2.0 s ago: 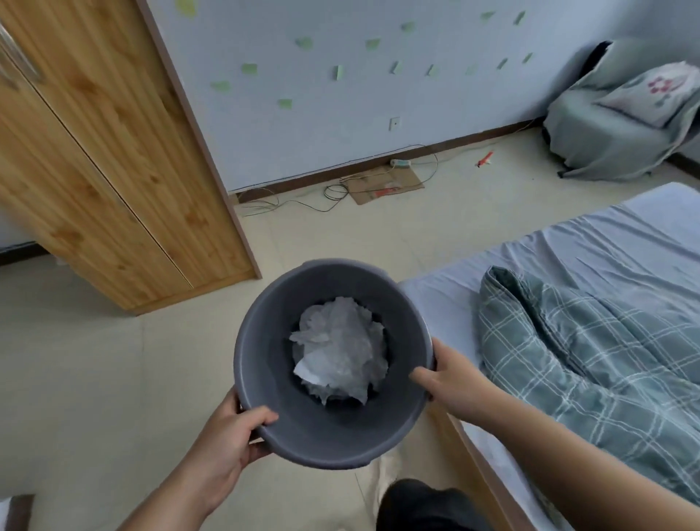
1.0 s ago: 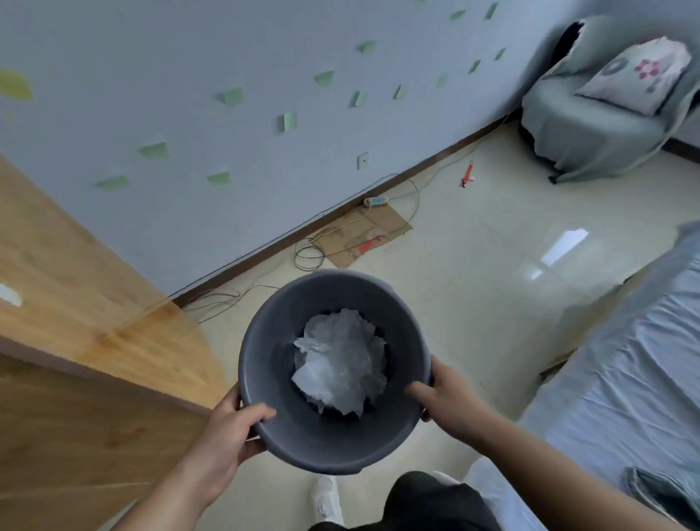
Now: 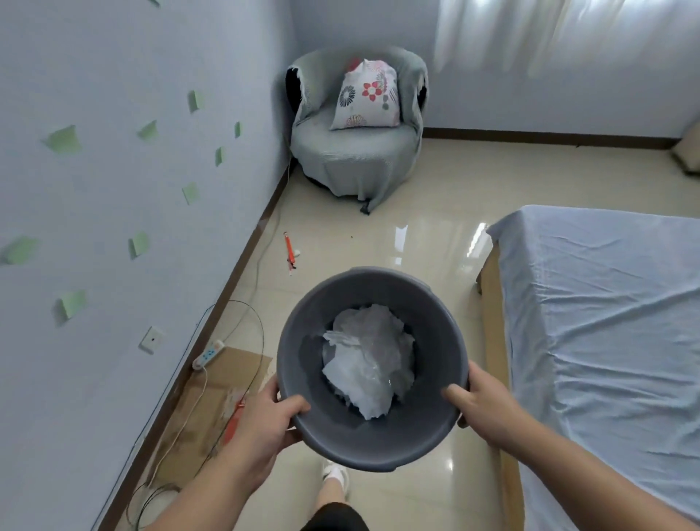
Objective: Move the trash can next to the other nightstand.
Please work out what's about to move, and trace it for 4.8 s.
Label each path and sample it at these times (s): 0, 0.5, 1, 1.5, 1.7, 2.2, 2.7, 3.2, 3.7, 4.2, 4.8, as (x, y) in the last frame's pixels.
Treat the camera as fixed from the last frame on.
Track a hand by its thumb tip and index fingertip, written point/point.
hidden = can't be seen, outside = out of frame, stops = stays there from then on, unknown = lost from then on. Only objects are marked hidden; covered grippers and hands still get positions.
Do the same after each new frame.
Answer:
gray plastic trash can: (372, 369) (404, 205) (430, 124) (449, 97) (484, 70) (548, 62) (607, 41) (693, 50) outside outside outside
left hand: (308, 411)/(306, 377) (352, 221)/(357, 204) (390, 139)/(393, 133) (416, 103)/(420, 106) (448, 77)/(455, 78) (515, 58)/(522, 63) (576, 36)/(587, 36) (663, 42)/(675, 48) outside outside outside
right hand: (444, 387)/(435, 377) (451, 233)/(449, 230) (468, 141)/(463, 138) (479, 110)/(474, 110) (509, 84)/(507, 86) (564, 83)/(564, 82) (618, 63)/(617, 62) (690, 70)/(688, 74) outside outside outside

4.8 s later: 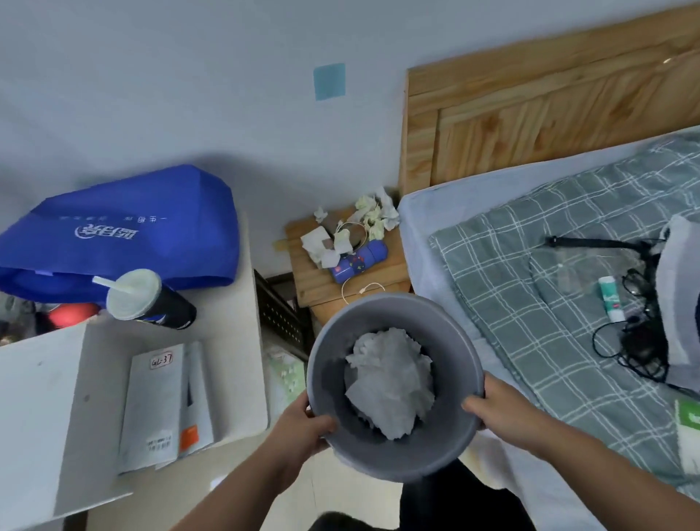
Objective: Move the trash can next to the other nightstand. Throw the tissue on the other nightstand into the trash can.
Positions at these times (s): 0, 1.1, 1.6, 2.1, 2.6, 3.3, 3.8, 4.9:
gray plastic trash can: (395, 386) (374, 344) stops
crumpled pale yellow tissue: (342, 241) (342, 241) (342, 241) (342, 241) (345, 240) (340, 228) (357, 289) hidden
crumpled pale yellow tissue: (375, 228) (375, 228) (375, 228) (375, 228) (373, 230) (371, 220) (373, 262) hidden
left hand: (334, 431)/(336, 395) (354, 372)/(347, 364) (348, 353)/(341, 349) (328, 265)/(329, 263) (352, 237)/(343, 228) (342, 218)/(336, 209) (353, 275)/(344, 269) (351, 261)/(344, 258)
right hand: (467, 405)/(450, 389) (409, 351)/(405, 346) (408, 341)/(401, 336) (382, 258)/(376, 255) (371, 226)/(372, 218) (372, 220)/(370, 213) (373, 263)/(369, 253) (384, 255)/(380, 250)

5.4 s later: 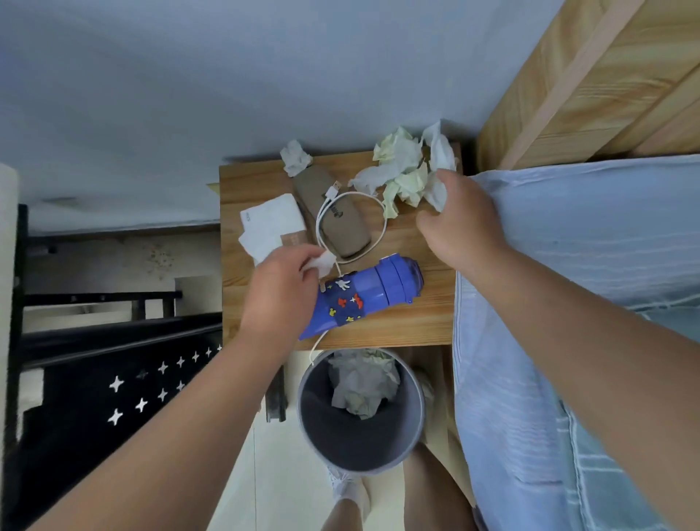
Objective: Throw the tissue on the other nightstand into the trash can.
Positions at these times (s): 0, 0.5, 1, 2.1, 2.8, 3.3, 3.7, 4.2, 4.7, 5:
flat white tissue: (319, 263) (347, 235) (345, 278) (341, 417) hidden hidden hidden hidden hidden hidden
long white tissue: (439, 164) (431, 192) (422, 239) (378, 402) hidden hidden hidden hidden hidden hidden
crumpled pale yellow tissue: (406, 188) (406, 188) (406, 188) (406, 188) (402, 225) (403, 222) (373, 223) (360, 364) (341, 423) (355, 418)
thin white tissue: (385, 171) (385, 171) (385, 171) (385, 171) (385, 171) (406, 180) (417, 196) (394, 358) (372, 425) (363, 411)
left hand: (304, 267)/(321, 251) (341, 233)/(351, 216) (330, 272)/(352, 263) (327, 441)/(333, 421) (410, 223)/(406, 198) (403, 233)/(409, 206) (381, 229)/(385, 198) (358, 392)/(349, 356) (347, 449)/(336, 423) (350, 444)/(344, 422)
right hand: (428, 213)/(435, 185) (443, 206)/(441, 195) (442, 242)/(441, 238) (387, 437)/(383, 420) (426, 182)/(421, 162) (413, 173)/(425, 137) (429, 183)/(429, 185) (402, 339)/(402, 339) (383, 430)/(390, 403) (391, 431)/(388, 425)

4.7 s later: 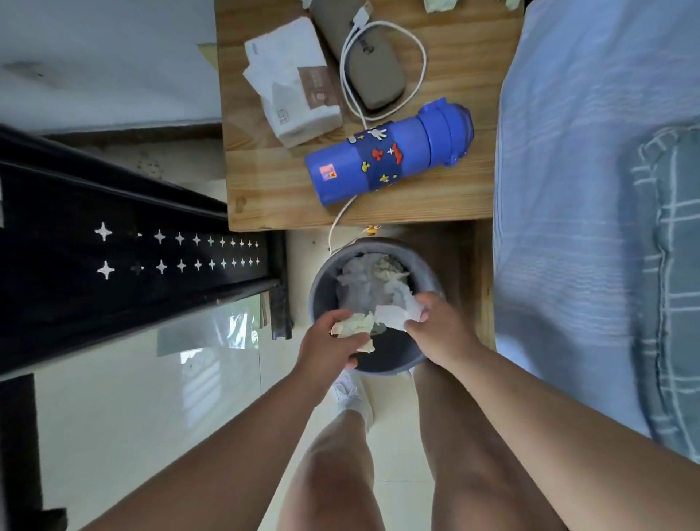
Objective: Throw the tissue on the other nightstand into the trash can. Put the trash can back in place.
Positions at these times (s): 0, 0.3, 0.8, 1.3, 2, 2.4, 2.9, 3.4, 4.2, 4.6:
gray plastic trash can: (376, 305) (376, 305) (376, 305) (376, 305) (376, 305) (376, 305) (376, 305) (376, 305) (375, 323) (388, 422)
crumpled pale yellow tissue: (354, 328) (369, 324) (377, 314) (377, 314) (377, 314) (377, 314) hidden hidden hidden hidden
thin white tissue: (398, 311) (390, 291) (406, 216) hidden hidden hidden hidden hidden hidden hidden
small white tissue wad: outside outside outside outside outside outside (368, 289) hidden hidden hidden
large pale yellow tissue ball: (440, 4) (440, 4) (440, 4) (440, 4) (432, 8) (478, 5) (414, 283) (380, 310) stops
small pale yellow tissue scrap: outside outside outside outside outside (510, 15) (435, 291) hidden hidden hidden
left hand: (369, 338)/(355, 314) (372, 333)/(365, 313) (406, 62)/(420, 65) outside outside outside (365, 280)/(371, 273) (347, 319)/(345, 314) (323, 341)/(320, 321) (278, 456)/(294, 408)
right hand: (407, 321)/(412, 299) (417, 318)/(412, 317) (469, 53)/(465, 65) outside (441, 12)/outside (471, 16)/outside (404, 289)/(417, 282) (417, 323)/(424, 301) (441, 325)/(434, 319) (514, 416)/(513, 427)

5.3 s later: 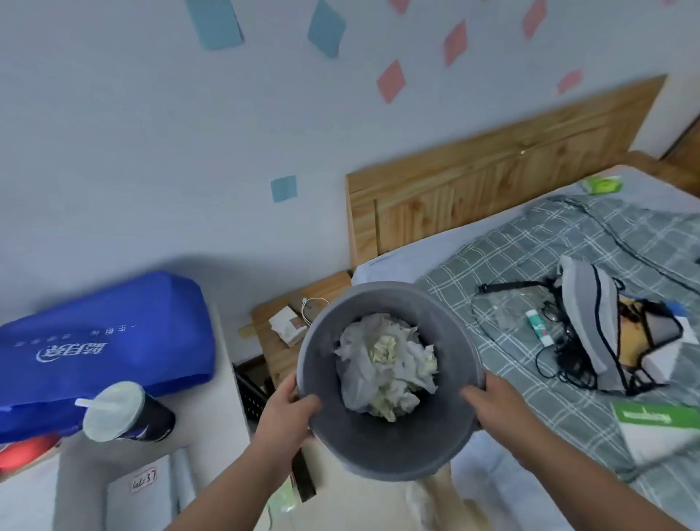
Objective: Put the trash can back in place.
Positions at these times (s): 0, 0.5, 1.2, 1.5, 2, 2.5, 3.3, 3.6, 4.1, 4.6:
gray plastic trash can: (390, 381) outside hidden hidden hidden hidden hidden hidden hidden hidden
left hand: (317, 411)/(322, 374) outside/(469, 515) unknown
right hand: (466, 396)/(452, 392) outside unknown

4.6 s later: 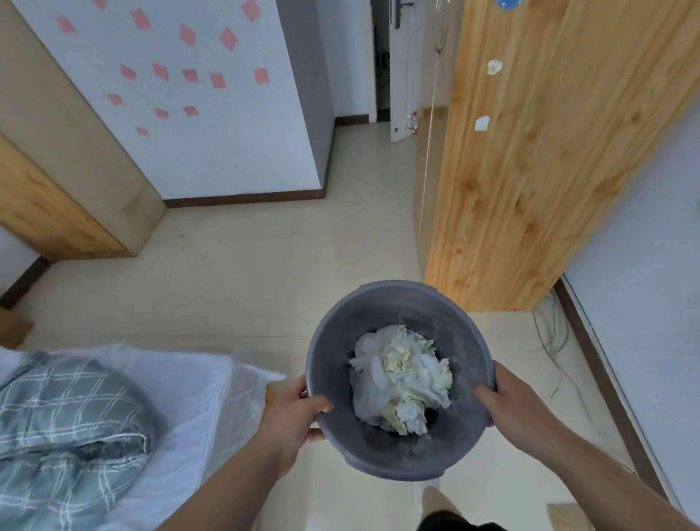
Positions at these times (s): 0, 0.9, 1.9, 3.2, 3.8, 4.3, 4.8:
gray plastic trash can: (399, 380) (299, 172) (247, 107) (260, 182) (260, 175) (260, 175) hidden
left hand: (329, 411)/(336, 381) (268, 196)/(270, 192) (232, 130)/(230, 124) (249, 196)/(250, 196) (243, 172)/(243, 178) (219, 130)/(219, 131) unknown
right hand: (471, 389)/(464, 383) (336, 170)/(330, 169) (273, 105)/(270, 105) (277, 182)/(275, 182) (272, 161)/(274, 165) (262, 112)/(261, 114) unknown

